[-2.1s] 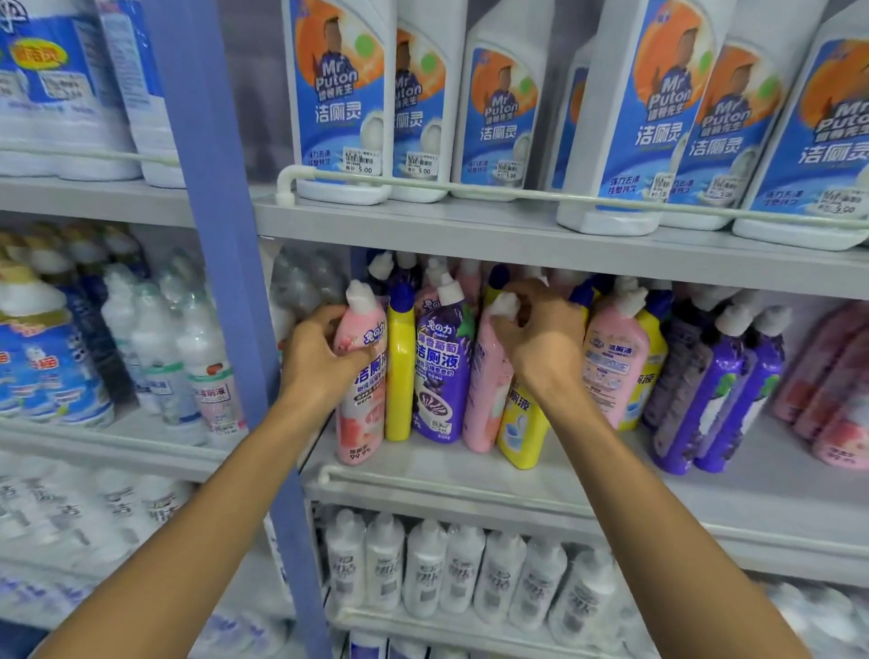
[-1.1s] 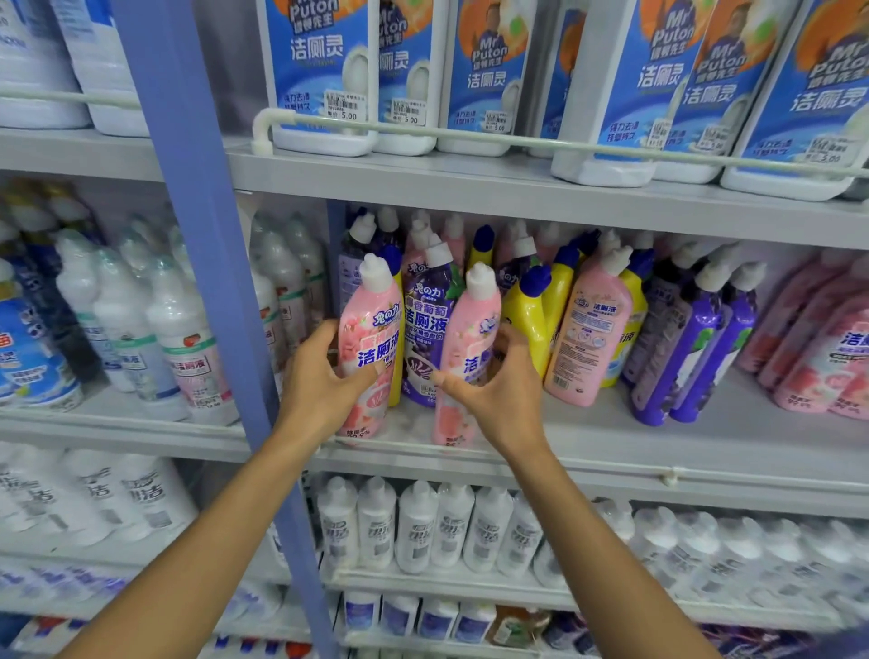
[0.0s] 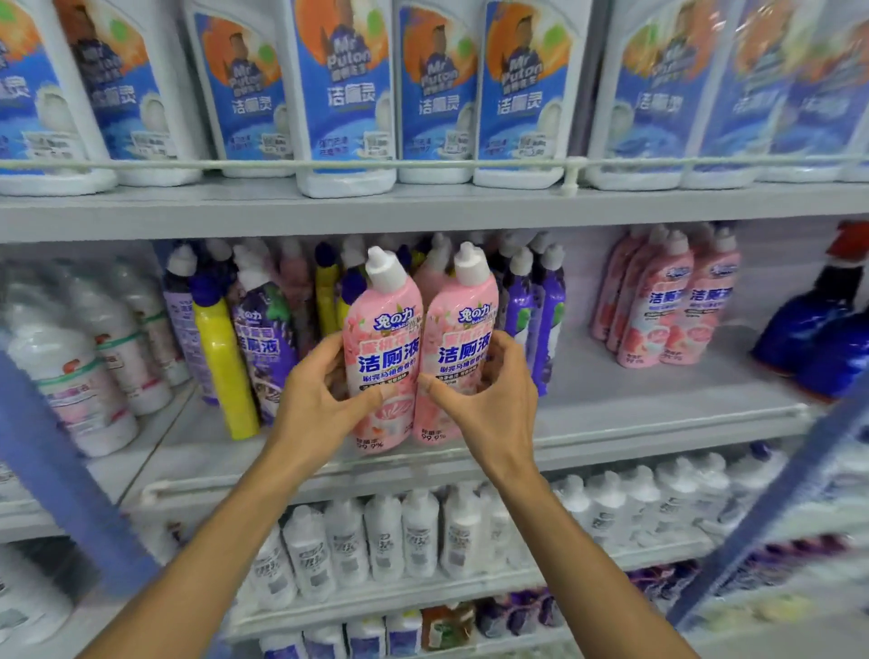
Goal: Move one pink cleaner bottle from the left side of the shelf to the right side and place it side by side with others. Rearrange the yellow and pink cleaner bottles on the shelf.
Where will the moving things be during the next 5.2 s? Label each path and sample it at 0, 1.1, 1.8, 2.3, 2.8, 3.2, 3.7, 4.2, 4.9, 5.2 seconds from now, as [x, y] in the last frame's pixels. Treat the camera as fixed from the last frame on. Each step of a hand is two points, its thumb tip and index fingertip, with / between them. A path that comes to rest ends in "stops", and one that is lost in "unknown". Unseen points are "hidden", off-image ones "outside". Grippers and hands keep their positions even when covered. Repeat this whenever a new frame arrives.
pink cleaner bottle: [383, 356] [677, 334] [677, 323] [668, 317] [673, 315] [675, 316] [672, 312] [677, 317] stops
pink cleaner bottle: [456, 349] [737, 337] [732, 318] [713, 312] [713, 313] [717, 313] [711, 310] [726, 316] stops
left hand: [393, 392]/[375, 343] [676, 359]/[665, 328] [671, 358]/[657, 329] [667, 348]/[649, 327] [674, 347]/[652, 325] [674, 347]/[650, 328] [671, 347]/[647, 329] [658, 362]/[636, 321] [337, 430]/[303, 392] [295, 367]/[258, 332]
right hand: [423, 375]/[487, 330] [714, 351]/[758, 324] [728, 350]/[753, 323] [711, 345]/[733, 321] [714, 346]/[731, 323] [724, 342]/[734, 324] [720, 344]/[730, 327] [726, 353]/[749, 323] [439, 402]/[445, 351] [392, 339]/[404, 291]

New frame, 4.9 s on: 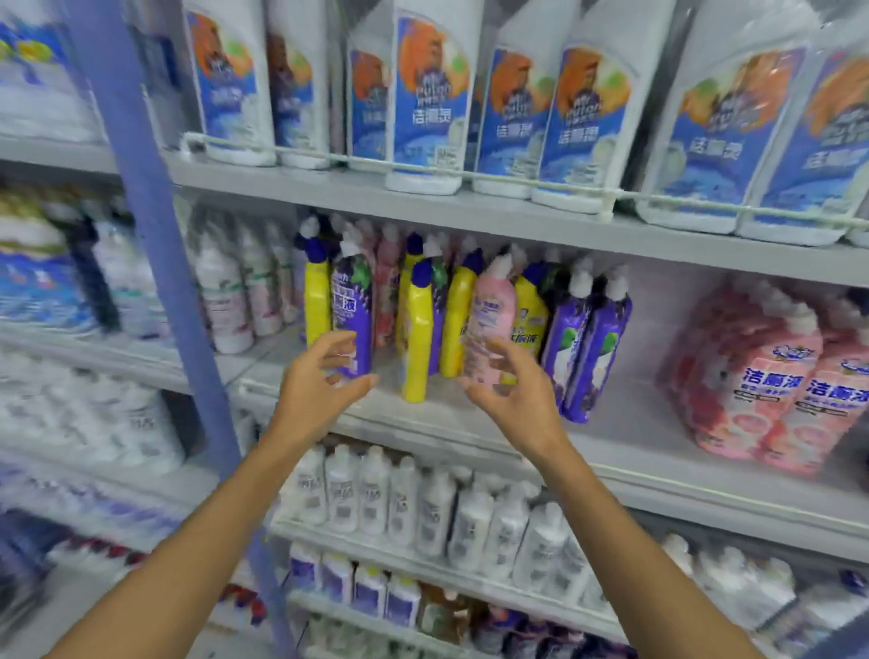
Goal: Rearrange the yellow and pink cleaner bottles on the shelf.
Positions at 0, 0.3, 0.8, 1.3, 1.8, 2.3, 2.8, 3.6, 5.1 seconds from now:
pink cleaner bottle: [490, 323] [490, 323] [488, 329] [485, 345] [496, 354] [532, 362] [539, 366] [627, 384] [844, 417]
yellow cleaner bottle with blue cap: [418, 336] [418, 336] [417, 337] [416, 339] [427, 340] [480, 353] [479, 354] [487, 354] [524, 361]
left hand: [371, 376]/[356, 339] [356, 319]/[339, 286] [433, 298]/[424, 267] [428, 318]/[423, 277] [448, 321]/[433, 290] [504, 333]/[485, 303] [496, 343]/[479, 305] [508, 344]/[484, 309] [543, 371]/[518, 344]
right hand: [456, 380]/[477, 341] [436, 318]/[459, 283] [484, 291]/[506, 270] [482, 314]/[504, 286] [500, 343]/[521, 307] [552, 316]/[557, 291] [536, 328]/[547, 299] [604, 363]/[673, 321] [802, 424]/outside

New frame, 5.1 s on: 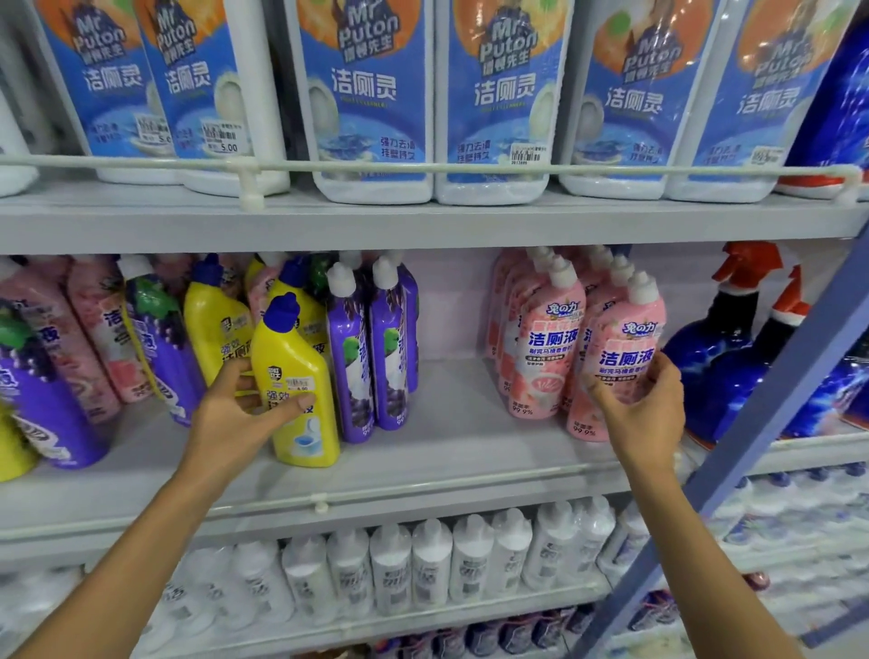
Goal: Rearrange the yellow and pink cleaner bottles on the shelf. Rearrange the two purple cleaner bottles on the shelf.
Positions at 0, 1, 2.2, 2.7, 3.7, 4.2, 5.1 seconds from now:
pink cleaner bottle: [615, 361] [571, 367] [568, 367] [538, 377] stops
yellow cleaner bottle with blue cap: [295, 387] [25, 419] [28, 416] outside stops
left hand: [311, 398]/[280, 370] [63, 434]/[14, 432] [66, 434]/[21, 418] [28, 398]/outside [366, 351]/[335, 310] [346, 358]/[321, 319] [380, 361]/[361, 322]
right hand: [585, 377]/[644, 356] [577, 373]/[635, 361] [571, 378]/[631, 361] [501, 368]/[558, 341] [370, 341]/[400, 304] [368, 362]/[392, 323] [391, 354]/[412, 324]

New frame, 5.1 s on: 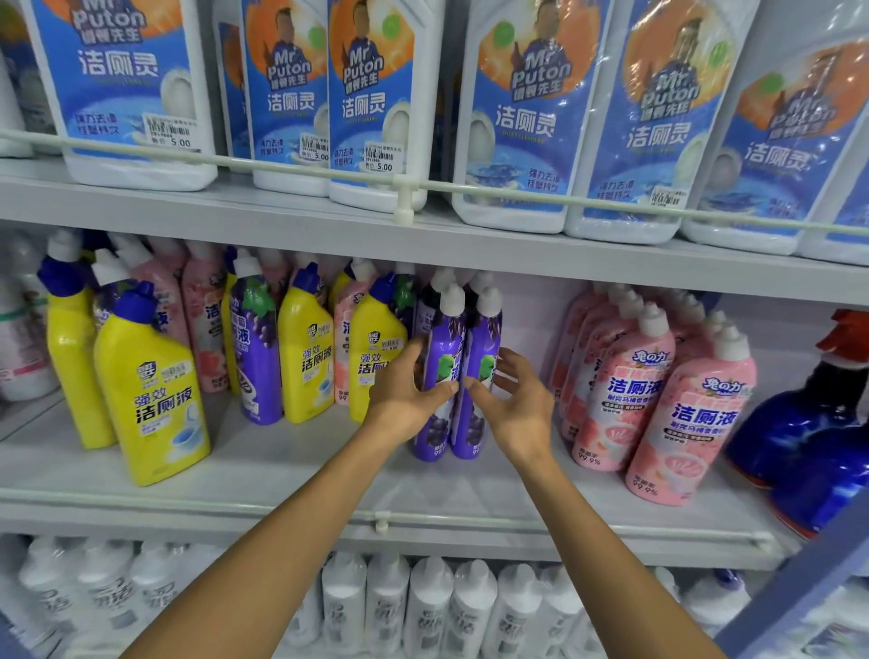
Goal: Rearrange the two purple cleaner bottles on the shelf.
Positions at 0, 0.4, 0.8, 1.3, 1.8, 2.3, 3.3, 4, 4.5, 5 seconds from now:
purple cleaner bottle: [439, 378] [359, 394] [204, 393] [187, 382] [187, 365] stops
purple cleaner bottle: [475, 376] [403, 388] [253, 383] [236, 371] [233, 306] stops
purple cleaner bottle: [430, 310] [430, 310] [430, 310] [430, 310] [430, 310] [451, 348] [433, 392] [238, 407] stops
purple cleaner bottle: [478, 292] [478, 292] [478, 292] [478, 292] [478, 292] [478, 292] [499, 383] [292, 395] [284, 386] [287, 389]
left hand: [456, 386]/[441, 345] [368, 405]/[355, 357] [224, 404]/[201, 356] [209, 389]/[171, 374] [221, 368]/[181, 343] [444, 331]/[426, 296] [426, 388]/[412, 315] [245, 399]/[201, 313] [265, 392]/[194, 326] [263, 411]/[214, 379]
right hand: [467, 380]/[490, 353] [390, 401]/[412, 367] [242, 394]/[271, 359] [228, 388]/[258, 356] [316, 378]/[336, 346] [495, 332]/[516, 314] [461, 386]/[476, 358] [270, 395]/[293, 360] [278, 386]/[291, 359] [279, 386]/[293, 358]

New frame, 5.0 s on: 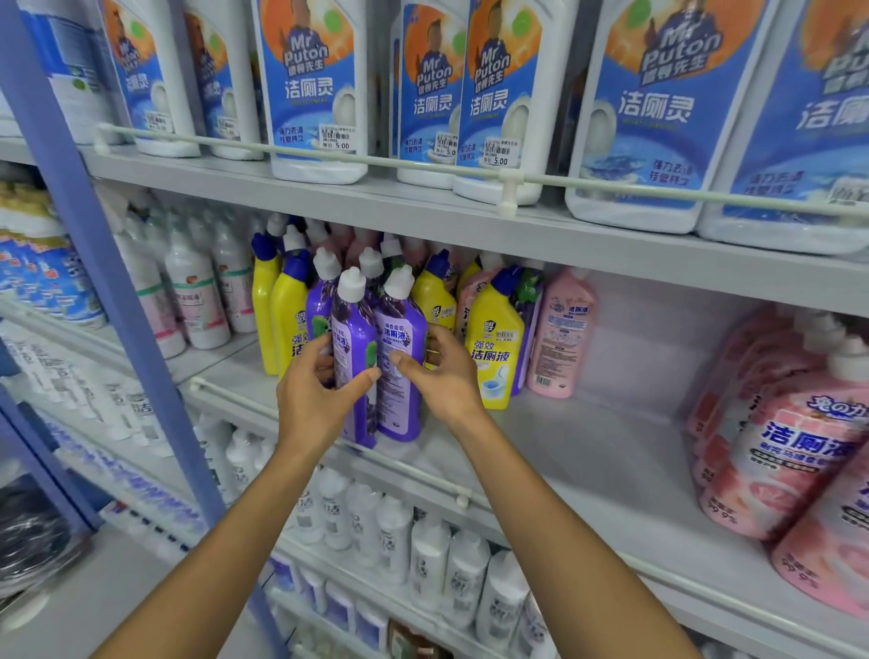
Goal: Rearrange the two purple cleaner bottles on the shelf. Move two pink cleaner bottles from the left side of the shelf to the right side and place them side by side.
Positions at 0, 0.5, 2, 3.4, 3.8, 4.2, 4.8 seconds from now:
pink cleaner bottle: [471, 296] [471, 296] [470, 333] [532, 402] [539, 403] [565, 405] [745, 472]
pink cleaner bottle: [562, 334] [562, 334] [570, 340] [612, 418] [605, 416] [628, 433] [862, 533]
left hand: [378, 371]/[347, 338] [463, 364]/[434, 309] [496, 265]/[481, 265] [544, 401]/[529, 368] [541, 424]/[535, 386] [561, 429]/[564, 389] [725, 494]/[731, 444]
right hand: [395, 354]/[412, 333] [488, 368]/[506, 338] [571, 321]/[590, 308] [595, 407]/[631, 392] [632, 393]/[631, 368] [611, 441]/[662, 412] [812, 562]/outside

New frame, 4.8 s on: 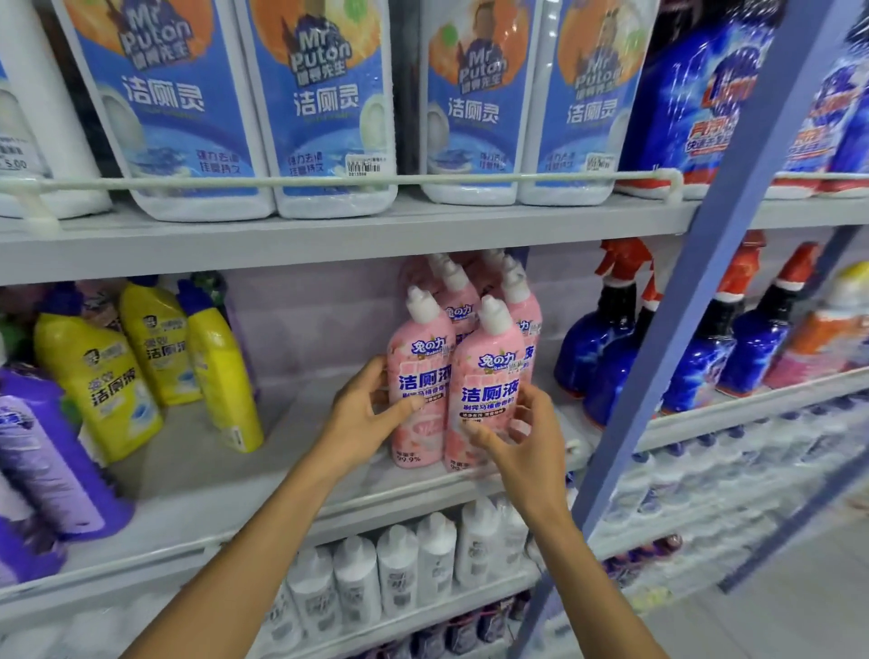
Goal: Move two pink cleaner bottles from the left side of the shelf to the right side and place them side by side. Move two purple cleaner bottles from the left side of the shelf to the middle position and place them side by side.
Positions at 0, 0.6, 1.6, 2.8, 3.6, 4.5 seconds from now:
pink cleaner bottle: [420, 383] [450, 371] [453, 371] [462, 366] stops
pink cleaner bottle: [485, 389] [527, 379] [549, 373] [553, 374] [494, 400] [494, 400]
left hand: [420, 403]/[412, 365] [455, 402]/[438, 367] [457, 403]/[439, 373] [458, 403]/[441, 375] [265, 460]/[236, 401] [197, 389]/[152, 360]
right hand: [470, 422]/[510, 382] [501, 417]/[553, 366] [516, 409]/[568, 362] [525, 409]/[568, 376] [422, 460]/[467, 403] [233, 374]/[245, 338]

